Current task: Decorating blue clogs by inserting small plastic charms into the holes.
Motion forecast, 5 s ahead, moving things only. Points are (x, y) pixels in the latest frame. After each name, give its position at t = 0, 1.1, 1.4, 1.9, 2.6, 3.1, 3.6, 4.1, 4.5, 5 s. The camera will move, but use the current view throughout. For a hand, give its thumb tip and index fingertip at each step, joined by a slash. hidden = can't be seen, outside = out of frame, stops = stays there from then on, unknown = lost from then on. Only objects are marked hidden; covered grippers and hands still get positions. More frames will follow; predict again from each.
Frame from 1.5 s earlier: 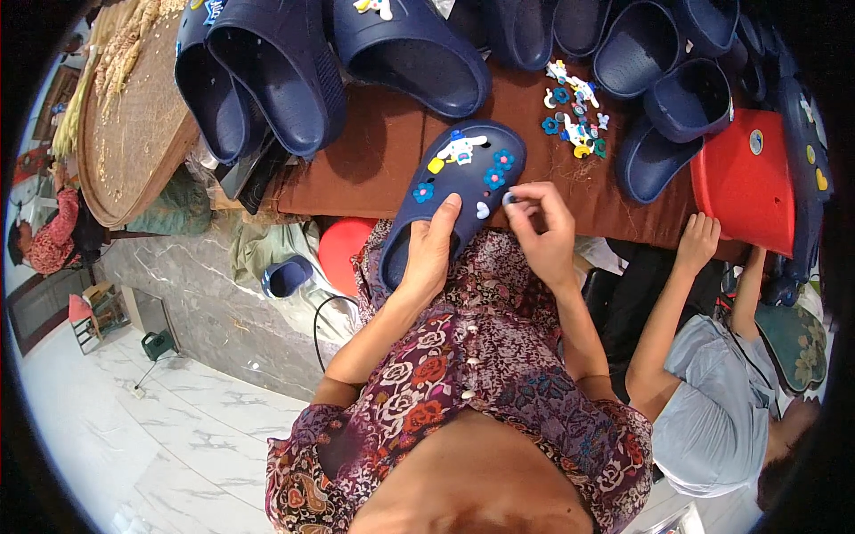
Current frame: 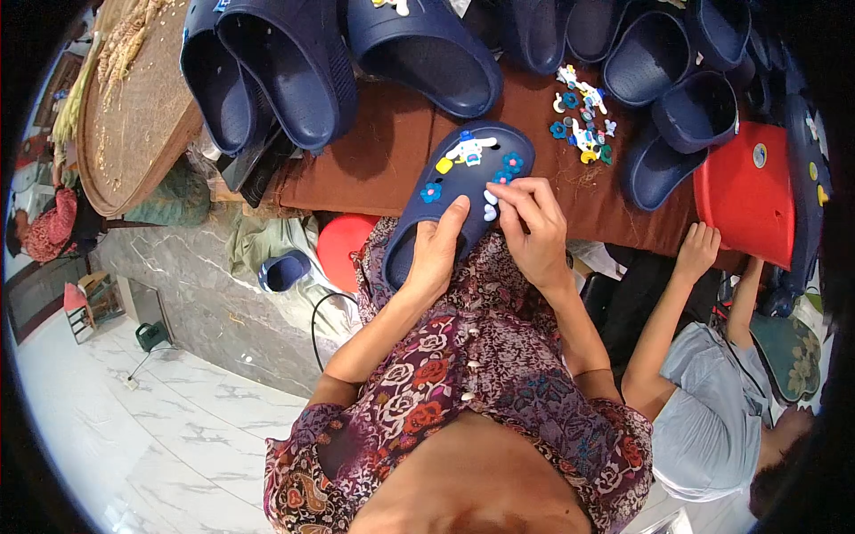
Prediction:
navy clog with blue flower charms: (457, 200) (456, 201) (456, 200) (459, 200) (461, 203) (466, 199) (479, 203) (472, 216) stops
pale heart charm: (490, 198) (490, 198) (491, 199) (495, 197) (494, 203) (504, 207) (511, 219) (507, 242) stops
left hand: (462, 197)/(473, 190) (462, 201)/(472, 191) (462, 204)/(473, 195) (464, 205)/(473, 193) (468, 214)/(469, 196) (472, 206)/(479, 193) (439, 188)/(470, 183) (459, 204)/(468, 198) (459, 211)/(466, 204) (458, 200)/(466, 201)
right hand: (498, 202)/(496, 186) (506, 211)/(494, 193) (502, 206)/(494, 189) (503, 204)/(497, 187) (496, 206)/(534, 150) (513, 198)/(543, 148) (520, 177)/(538, 147) (594, 159)/(600, 145) (603, 154)/(605, 143) (602, 136)/(604, 132)

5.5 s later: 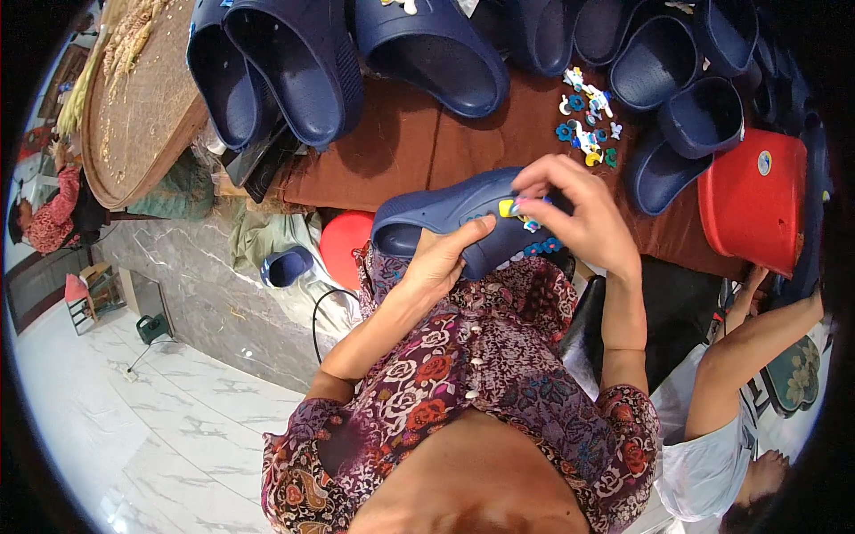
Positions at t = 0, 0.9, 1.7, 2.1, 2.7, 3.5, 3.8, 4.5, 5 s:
navy clog with blue flower charms: (468, 223) (463, 226) (457, 225) (456, 224) (456, 226) (464, 205) stops
pink lollipop charm: (516, 207) (495, 214) (489, 217) (490, 218) (491, 219) (456, 179) (445, 182) stops
left hand: (489, 221)/(486, 196) (494, 231)/(492, 209) (492, 232)/(488, 209) (481, 235)/(484, 210) (483, 239)/(487, 218) (447, 184)/(470, 175) (459, 194)/(474, 175) (457, 200)/(473, 172) (462, 208)/(480, 172)
right hand: (522, 201)/(523, 190) (499, 217)/(502, 204) (506, 213)/(508, 196) (502, 228)/(500, 197) (503, 230)/(500, 196) (514, 182)/(520, 151) (515, 170)/(516, 146) (573, 153)/(583, 139) (573, 126)/(575, 120)

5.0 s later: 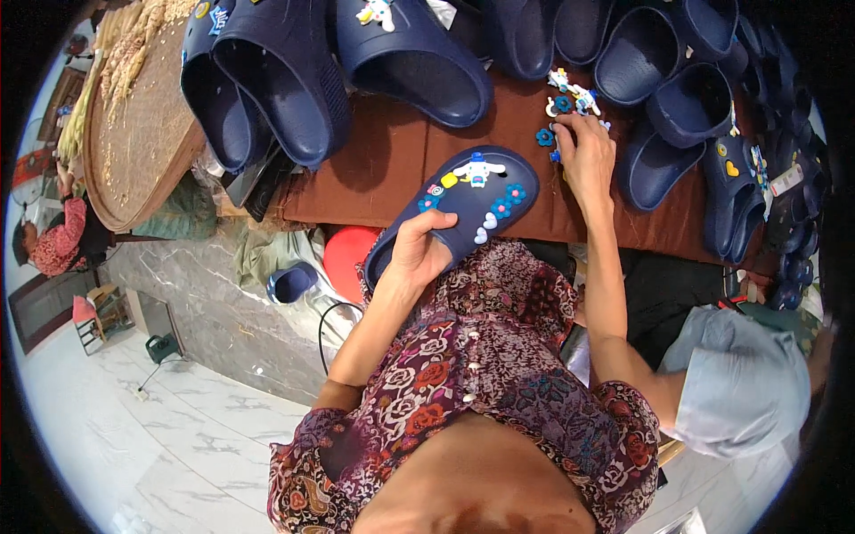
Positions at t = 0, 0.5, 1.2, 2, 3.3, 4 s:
pale heart charm: (490, 220) (488, 220) (500, 229) (500, 239) (494, 231) (488, 228)
pink lollipop charm: (436, 190) (435, 190) (443, 205) (449, 219) (438, 207) (432, 201)
pale blue round charm: hidden (528, 162) (505, 180) (514, 192) (495, 178) (500, 178)
left hand: (452, 217)/(469, 180) (449, 224)/(471, 179) (471, 241)/(483, 207) (480, 258)/(481, 220) (464, 247)/(471, 202) (455, 240)/(472, 199)
right hand: (559, 127)/(560, 120) (533, 169)/(538, 157) (511, 186)/(516, 178) (510, 196)/(511, 155) (498, 182)/(494, 164) (515, 167)/(510, 155)

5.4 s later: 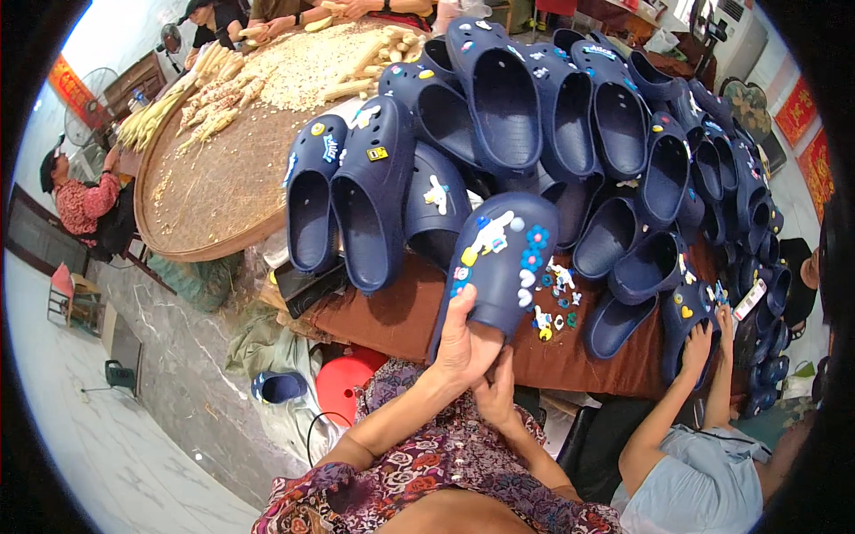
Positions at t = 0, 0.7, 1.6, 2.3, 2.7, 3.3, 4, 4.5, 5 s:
navy clog with blue flower charms: (494, 271) (435, 127) (447, 152) (447, 152) (490, 222) (410, 165) (398, 176) stops
navy clog with yellow tag charm: (371, 187) (371, 187) (380, 222) (422, 360) (442, 353) (441, 355) (439, 362) (458, 356) (464, 354)
pink lollipop charm: (461, 272) hidden hidden (500, 222) (501, 227) hidden hidden hidden hidden
white long-eared puppy charm: hidden hidden hidden hidden hidden hidden (549, 263) (547, 261) (535, 279)
left hand: (470, 285)/(491, 262) (441, 262)/(419, 217) (378, 227)/(374, 221) (420, 398)/(416, 390) (457, 393)/(448, 384) (461, 374)/(456, 358) (443, 364)/(452, 354) (466, 366)/(473, 355) (459, 358)/(469, 341)
right hand: (462, 371)/(488, 339) (479, 183)/(472, 173) (486, 291)/(484, 278) (502, 298)/(512, 293) (517, 287)/(539, 279) (430, 210)/(444, 195) (388, 237)/(391, 231) (550, 271)/(555, 251) (542, 288)/(542, 273)

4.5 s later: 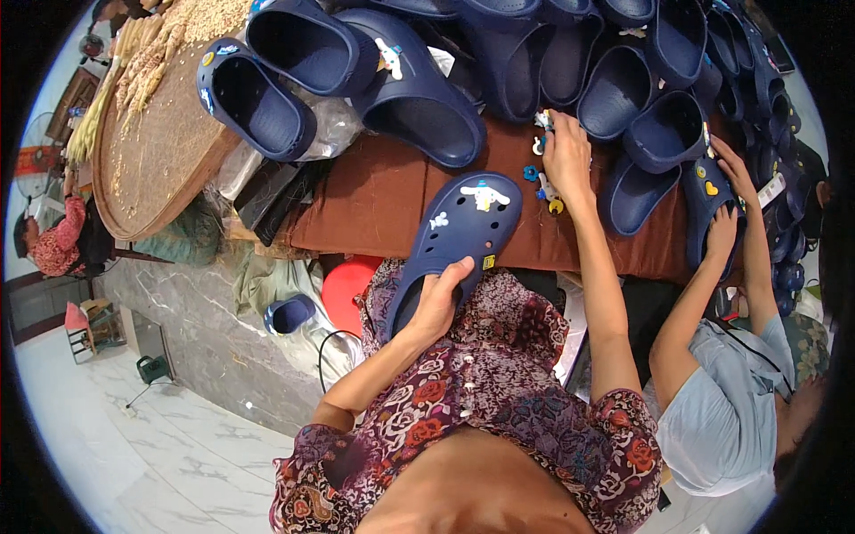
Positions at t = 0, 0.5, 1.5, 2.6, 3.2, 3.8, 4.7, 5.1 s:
pale blue mouse-shaped charm: hidden hidden (528, 167) (522, 170) (471, 203) (483, 212) (470, 205) (472, 207)
white long-eared puppy charm: (544, 120) (532, 142) (536, 140) (534, 148) stops
left hand: (464, 258)/(472, 242) (454, 250)/(464, 226) (443, 259)/(453, 224) (450, 271)/(459, 241) (468, 279)/(471, 270) (474, 296)/(475, 267) (452, 269)/(469, 232) (454, 273)/(471, 237)
right hand: (549, 132)/(551, 109) (543, 152)/(540, 135) (543, 150)/(541, 137) (523, 178)/(526, 168) (479, 218)/(480, 202) (483, 217)/(480, 176) (512, 193)/(512, 169) (512, 221)/(517, 204)

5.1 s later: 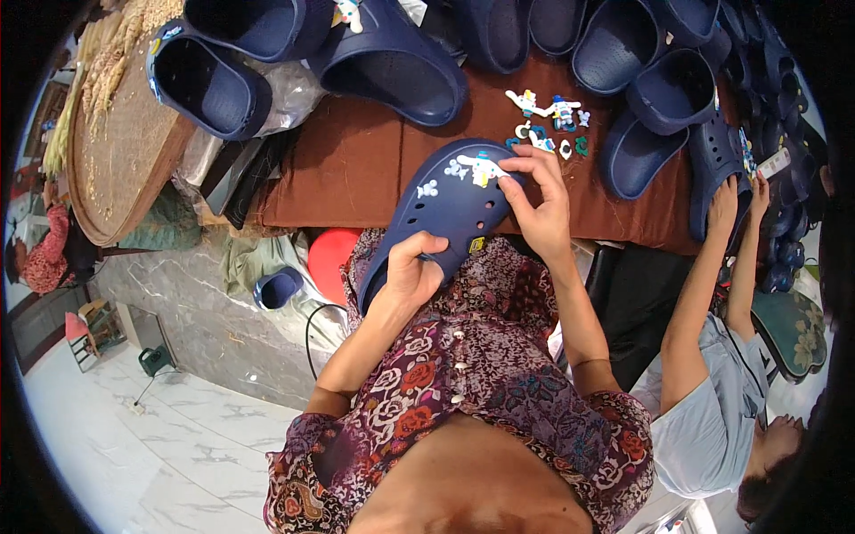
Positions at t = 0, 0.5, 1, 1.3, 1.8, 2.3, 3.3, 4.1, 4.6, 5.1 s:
navy clog with yellow tag charm: (444, 219) (445, 218) (441, 215) (442, 215) (441, 216) (441, 217) (445, 219) (443, 217) (442, 219) (426, 221)
pale blue mouse-shaped charm: (456, 168) (453, 168) (452, 164) (452, 164) (454, 165) (456, 166) (458, 169) (451, 169) (451, 171) (421, 180)
red and white round charm: (522, 131) (522, 131) (533, 138) (508, 177) (499, 183) (501, 180) (502, 181) (497, 183) (497, 185) (468, 192)
left hand: (438, 244)/(455, 201) (436, 237)/(449, 199) (441, 229)/(453, 195) (444, 228)/(453, 195) (447, 231)/(458, 201) (454, 240)/(463, 213) (459, 253)/(468, 231) (450, 241)/(452, 231) (442, 244)/(452, 223) (408, 257)/(420, 213)
right hand: (501, 183)/(506, 164) (534, 138)/(532, 122) (538, 148)/(544, 137) (510, 183)/(518, 177) (506, 183)/(518, 185) (506, 179)/(515, 176) (500, 184)/(502, 141) (496, 183)/(503, 140) (499, 186)/(503, 138) (485, 188)/(491, 153)

